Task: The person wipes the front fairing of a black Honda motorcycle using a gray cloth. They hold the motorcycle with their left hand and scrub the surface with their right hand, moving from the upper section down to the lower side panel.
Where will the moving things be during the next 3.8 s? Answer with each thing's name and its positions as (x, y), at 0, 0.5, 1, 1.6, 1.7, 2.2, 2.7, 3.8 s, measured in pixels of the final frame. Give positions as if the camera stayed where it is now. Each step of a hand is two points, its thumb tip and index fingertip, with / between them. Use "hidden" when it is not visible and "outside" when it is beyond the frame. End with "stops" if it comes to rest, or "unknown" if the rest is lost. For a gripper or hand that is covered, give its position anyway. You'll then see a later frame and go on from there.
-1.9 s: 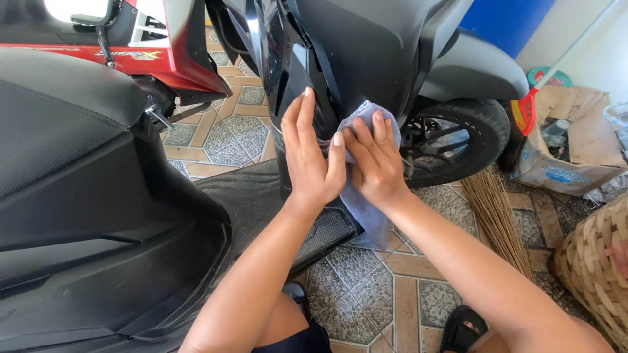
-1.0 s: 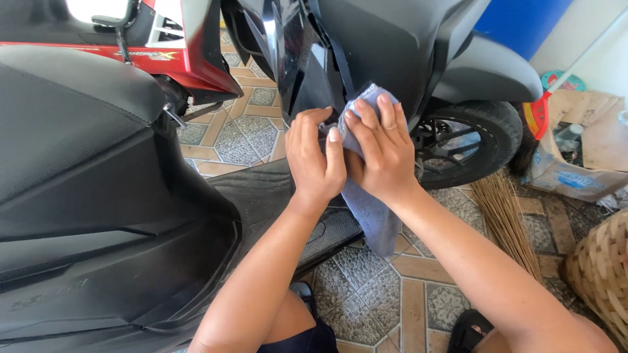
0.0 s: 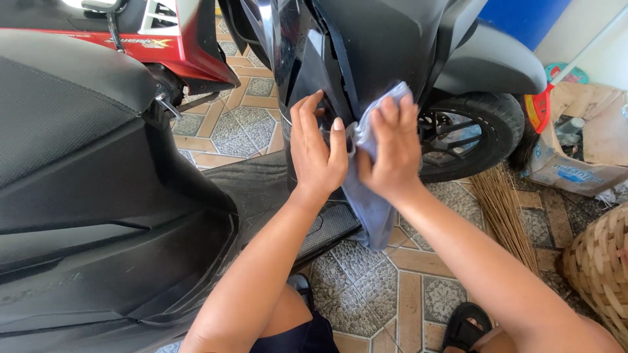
blue-gray cloth: (371, 181) (371, 195) (365, 183) (379, 174) (380, 174) (390, 176) (392, 182) (370, 205)
left hand: (333, 119)/(320, 91) (334, 119)/(319, 90) (328, 120)/(320, 91) (365, 132)/(346, 91) (369, 134)/(356, 93) (387, 148)/(393, 114) (385, 152)/(398, 119) (347, 167)/(344, 145)
right hand: (367, 138)/(374, 109) (363, 162)/(354, 144) (359, 134)/(345, 112) (383, 135)/(390, 110) (390, 131)/(399, 106) (404, 123)/(418, 94) (410, 124)/(417, 97) (351, 173)/(368, 139)

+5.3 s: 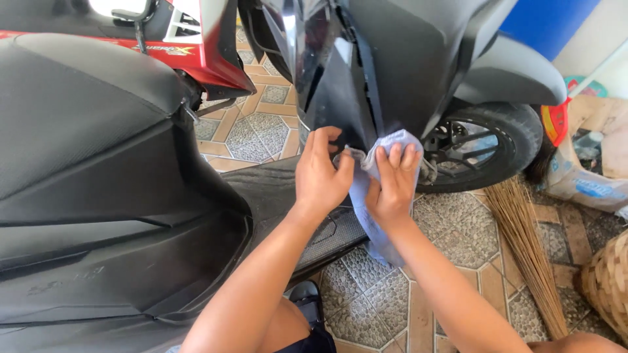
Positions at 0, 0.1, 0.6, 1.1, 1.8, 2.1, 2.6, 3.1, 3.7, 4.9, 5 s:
blue-gray cloth: (377, 191) (377, 185) (387, 129) (381, 184) (386, 201) (395, 187) (388, 226) (396, 207) (396, 231) (395, 210) (394, 209)
left hand: (344, 153)/(339, 133) (347, 149)/(340, 124) (340, 134)/(329, 97) (353, 145)/(349, 125) (384, 171)/(355, 125) (391, 176)/(358, 130) (394, 188)/(358, 138) (399, 190)/(364, 143) (400, 200)/(382, 154) (388, 209)/(385, 159) (388, 208)/(385, 160)
right hand: (374, 170)/(381, 149) (370, 159)/(379, 137) (351, 103)/(363, 69) (366, 160)/(378, 135) (382, 185)/(397, 163) (388, 170)/(405, 146) (376, 204)/(389, 186) (383, 186)/(389, 164) (386, 203)/(388, 183) (395, 188)/(397, 169) (395, 185)/(397, 167)

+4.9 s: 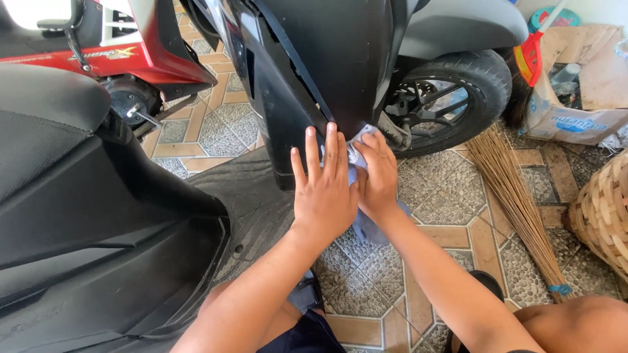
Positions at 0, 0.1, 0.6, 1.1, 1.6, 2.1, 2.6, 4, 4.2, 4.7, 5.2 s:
blue-gray cloth: (363, 186) (361, 186) (366, 194) (375, 182) (377, 191) stops
left hand: (355, 187)/(341, 136) (354, 186)/(341, 137) (364, 188)/(350, 137) (360, 190)/(366, 140) (365, 185)/(368, 139) (360, 168)/(371, 132) (359, 176)/(370, 132) (361, 183)/(369, 138) stops
right hand: (359, 164)/(359, 143) (358, 161)/(358, 141) (367, 174)/(372, 154) (393, 150)/(394, 136) (382, 153)/(382, 138) stops

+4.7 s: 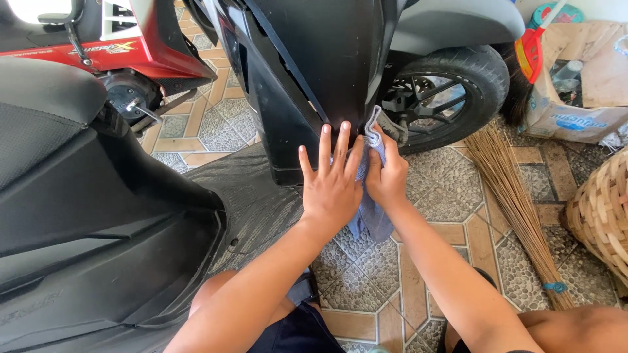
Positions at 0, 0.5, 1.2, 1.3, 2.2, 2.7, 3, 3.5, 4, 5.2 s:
left hand: (354, 183)/(361, 138) (353, 182)/(361, 137) (352, 179)/(361, 133) (352, 178)/(361, 134) (353, 188)/(358, 141) (347, 183)/(347, 129) (347, 190)/(349, 136) stops
right hand: (374, 146)/(373, 131) (374, 147)/(373, 132) (374, 148)/(372, 133) (373, 147)/(372, 132) (363, 142)/(375, 113) (358, 139)/(371, 112) (360, 141)/(370, 115) (361, 140)/(369, 115) (363, 140)/(370, 115) (362, 145)/(367, 120)

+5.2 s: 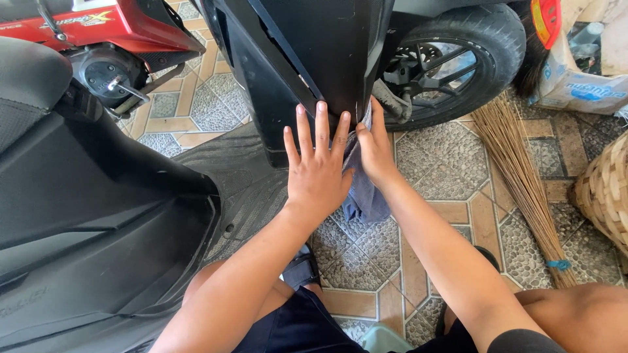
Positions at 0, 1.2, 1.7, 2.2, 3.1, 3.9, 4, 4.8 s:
blue-gray cloth: (359, 175) (360, 175) (360, 175) (360, 177) (361, 177) (359, 179) (362, 187) (355, 180)
left hand: (350, 173)/(347, 114) (350, 173)/(347, 114) (352, 173)/(348, 114) (352, 172)/(347, 114) (352, 171)/(348, 113) (352, 170)/(349, 113) (349, 170)/(348, 113) (327, 152)/(347, 107)
right hand: (362, 122)/(367, 94) (356, 125)/(366, 94) (358, 120)/(367, 93) (359, 119)/(366, 92) (360, 115)/(364, 92) (362, 115)/(368, 94) (361, 120)/(368, 99) (356, 133)/(356, 114)

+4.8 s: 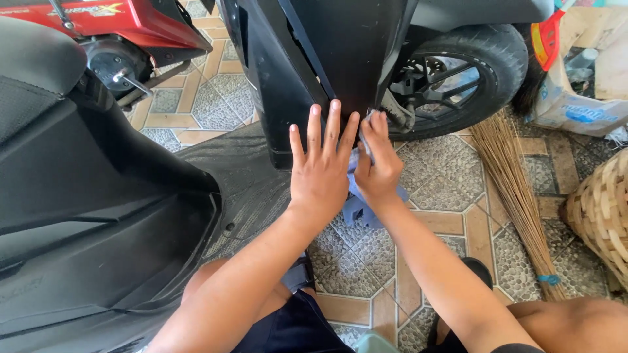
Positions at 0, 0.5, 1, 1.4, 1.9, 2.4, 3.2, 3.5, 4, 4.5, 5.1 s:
left hand: (333, 156)/(357, 113) (344, 179)/(353, 120) (350, 179)/(353, 121) stops
right hand: (363, 139)/(365, 120) (367, 130)/(371, 111) (369, 121)/(371, 109) (373, 126)/(373, 117) (366, 122)/(370, 114) stops

